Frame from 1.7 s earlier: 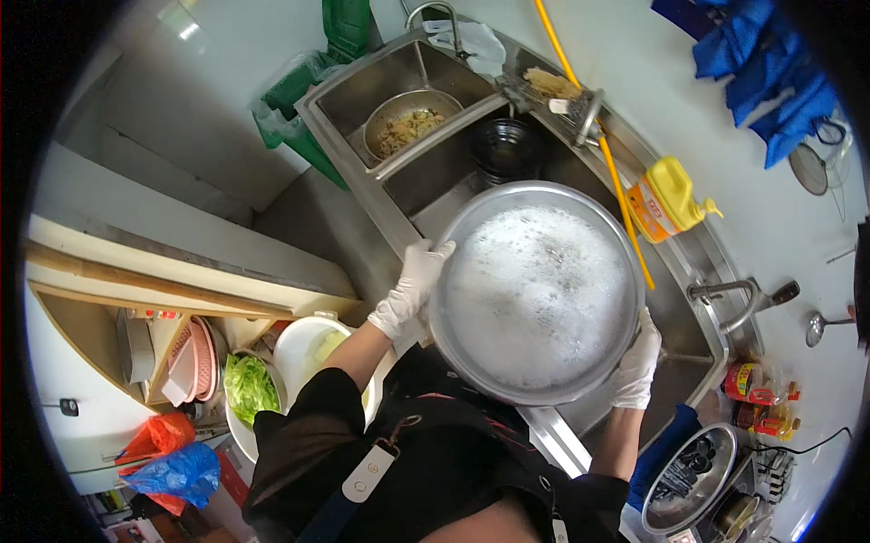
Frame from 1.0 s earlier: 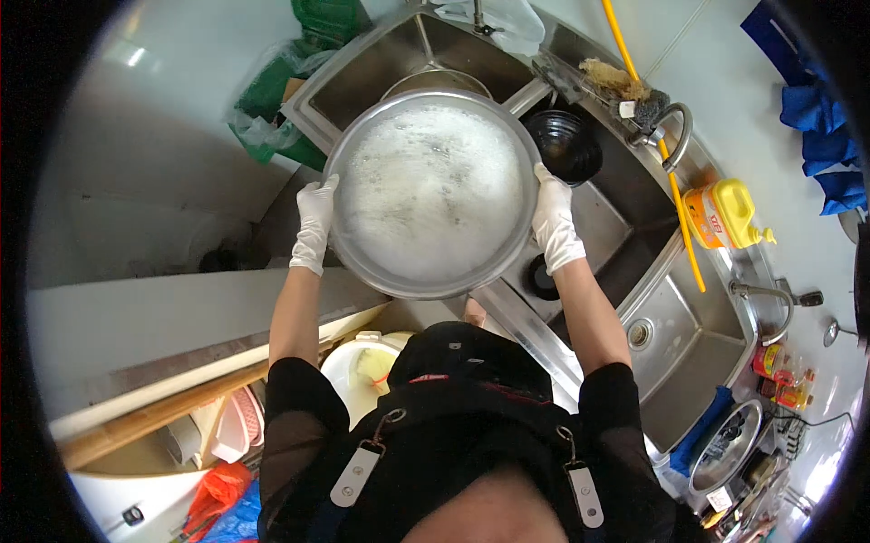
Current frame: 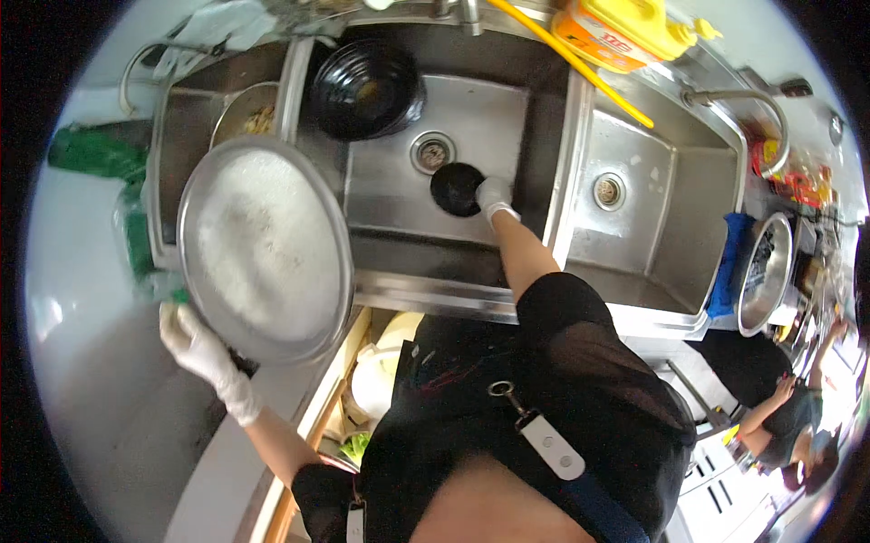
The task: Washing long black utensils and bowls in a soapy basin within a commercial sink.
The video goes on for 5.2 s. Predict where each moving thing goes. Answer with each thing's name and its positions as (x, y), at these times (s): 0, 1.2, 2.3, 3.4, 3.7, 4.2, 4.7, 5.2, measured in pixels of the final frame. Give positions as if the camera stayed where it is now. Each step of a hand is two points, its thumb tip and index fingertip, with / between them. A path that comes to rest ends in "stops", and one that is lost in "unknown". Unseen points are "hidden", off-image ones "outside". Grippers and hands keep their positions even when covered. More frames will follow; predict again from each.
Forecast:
small black bowl: (457, 189) (221, 251) (243, 234) (254, 231) (256, 241) (280, 240) (252, 223) (248, 246)
tan loofah scrubber: hidden hidden (249, 219) (256, 217) (251, 214) (230, 228) (236, 245) (238, 225)
left hand: (182, 307)/(169, 306) (233, 267)/(209, 255) (262, 246)/(247, 232) (258, 236)/(253, 224) (247, 231)/(246, 218) (264, 238)/(256, 221) (219, 240)/(248, 218) (213, 249)/(226, 231)
right hand: (485, 184)/(484, 188) (282, 258)/(262, 253) (259, 189)/(259, 155) (258, 201)/(256, 191) (253, 208)/(265, 199) (251, 232)/(243, 217) (239, 244)/(242, 241) (244, 216)/(248, 213)

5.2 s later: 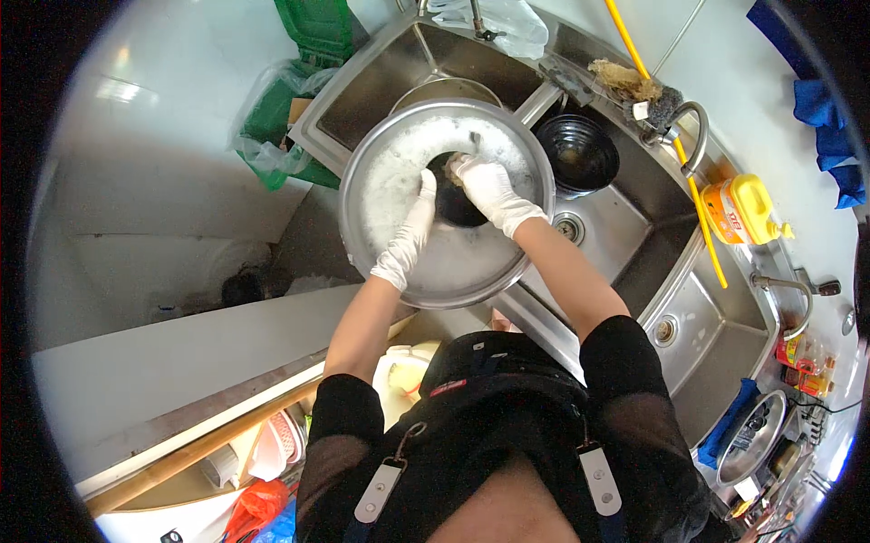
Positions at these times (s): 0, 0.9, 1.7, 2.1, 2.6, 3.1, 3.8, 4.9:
small black bowl: (457, 191) (467, 195) (437, 202) (449, 201) (460, 158) (671, 314) (669, 303) (669, 303)
tan loofah scrubber: (455, 170) (451, 161) (413, 167) (456, 161) (472, 177) (489, 195) stops
stack of black ribbed bowls: (576, 153) (576, 153) (576, 153) (576, 153) (576, 153) (576, 153) (576, 153) (568, 174)
left hand: (418, 166)/(419, 164) (426, 189)/(432, 175) (415, 193)/(418, 174) (409, 188)/(426, 164) (464, 181)/(455, 141) (570, 211)/(580, 183) (537, 170)/(514, 190) (544, 202)/(528, 189)
right hand: (457, 167)/(457, 168) (455, 172)/(453, 166) (428, 185)/(428, 162) (461, 155)/(468, 163) (517, 190)/(534, 148) (669, 328)/(671, 324) (695, 262)/(694, 255) (604, 165)/(608, 147)

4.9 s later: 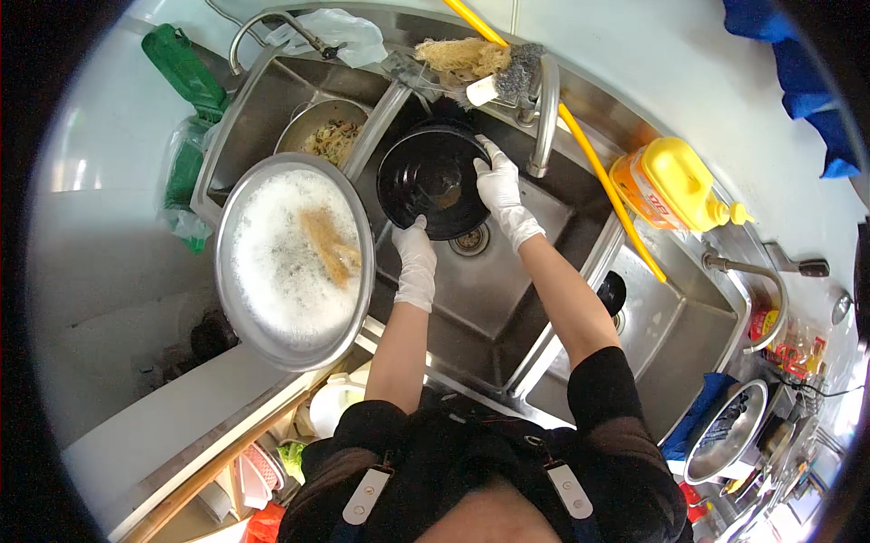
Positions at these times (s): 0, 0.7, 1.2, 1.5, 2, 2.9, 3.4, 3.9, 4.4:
stack of black ribbed bowls: (435, 182) (486, 266) (492, 303) (478, 289) (250, 254) (259, 235) (253, 230) stops
left hand: (423, 216)/(406, 204) (429, 309)/(385, 274) (414, 334)/(361, 303) (415, 308)/(379, 276) (227, 280)/(195, 259) (237, 240)/(219, 215) (224, 259)/(197, 242) (222, 273)/(207, 252) (231, 265)/(217, 245)
right hand: (477, 160)/(479, 136) (540, 265)/(565, 229) (557, 297)/(595, 258) (534, 281)/(557, 251) (300, 235)/(314, 197) (316, 200)/(322, 189) (465, 177)/(465, 188) (464, 179)/(466, 181) (480, 173)/(486, 176)

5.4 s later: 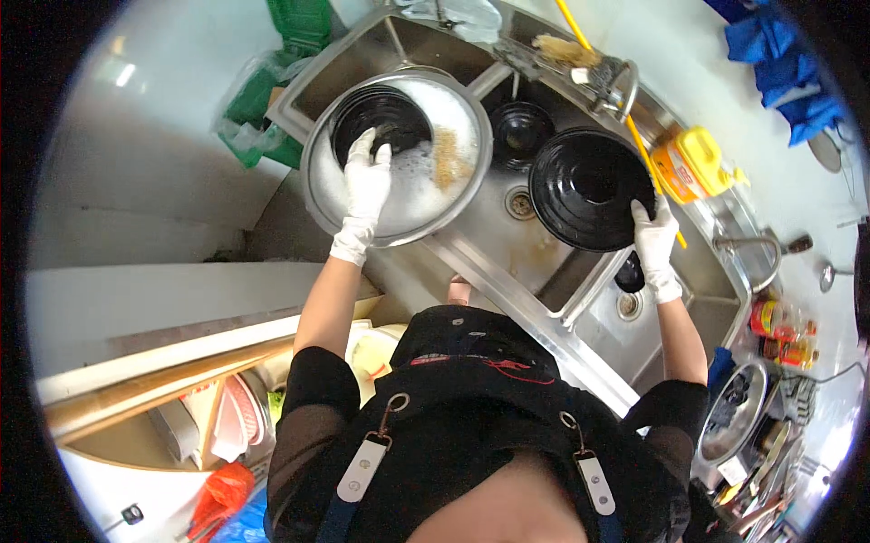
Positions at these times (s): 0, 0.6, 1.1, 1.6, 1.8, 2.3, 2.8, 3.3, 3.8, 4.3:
tan loofah scrubber: (446, 159) (446, 159) (446, 159) (446, 159) (436, 174) (434, 197) (426, 180) (440, 146) (446, 147) (444, 154)
stack of black ribbed bowls: (591, 189) (357, 158) (369, 146) (361, 128) (364, 114) (396, 95) stops
large black ribbed bowl: hidden hidden hidden hidden hidden (398, 164) (410, 178) (419, 175) (424, 165) (427, 164)
left hand: (387, 148)/(375, 132) (362, 179)/(359, 177) (388, 190)/(395, 195) (355, 140)/(340, 132) (369, 114)/(363, 94) (381, 185)/(367, 189) (382, 197)/(370, 200) (398, 208)/(400, 207) (397, 192)/(395, 189) (372, 152)/(393, 161)
right hand: (636, 197)/(643, 187) (412, 141)/(411, 128) (405, 130)/(416, 93) (414, 115)/(424, 92) (421, 142)/(433, 141) (437, 194)/(452, 181) (440, 174)/(446, 164) (439, 170)/(440, 170) (441, 179)/(441, 174) (431, 182)/(435, 178)

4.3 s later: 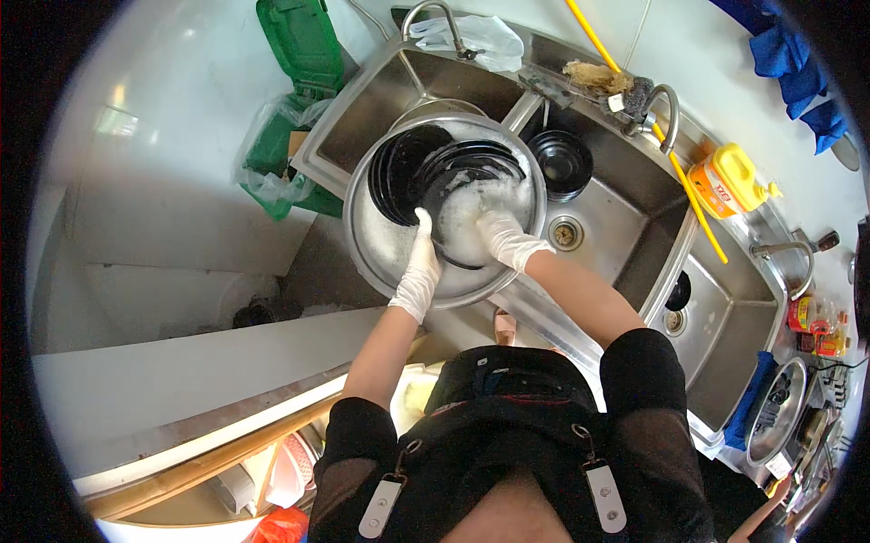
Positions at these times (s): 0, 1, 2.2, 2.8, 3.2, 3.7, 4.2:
tan loofah scrubber: (492, 201) (461, 195) (438, 275) (511, 211) (476, 163) (428, 143) (551, 142)
large black ribbed bowl: (474, 212) (469, 211) (465, 220) (469, 222) (457, 191) (464, 170) (467, 169)
left hand: (418, 205)/(437, 209) (413, 214)/(435, 220) (404, 210)/(454, 234) (430, 218)/(435, 206) (425, 183)/(435, 180) (419, 176)/(430, 170) (392, 163)/(418, 151)
right hand: (480, 229)/(483, 223) (456, 201)/(452, 175) (426, 271)/(423, 272) (496, 216)/(483, 200) (466, 165)/(466, 148) (431, 185)/(415, 152) (539, 132)/(515, 107)

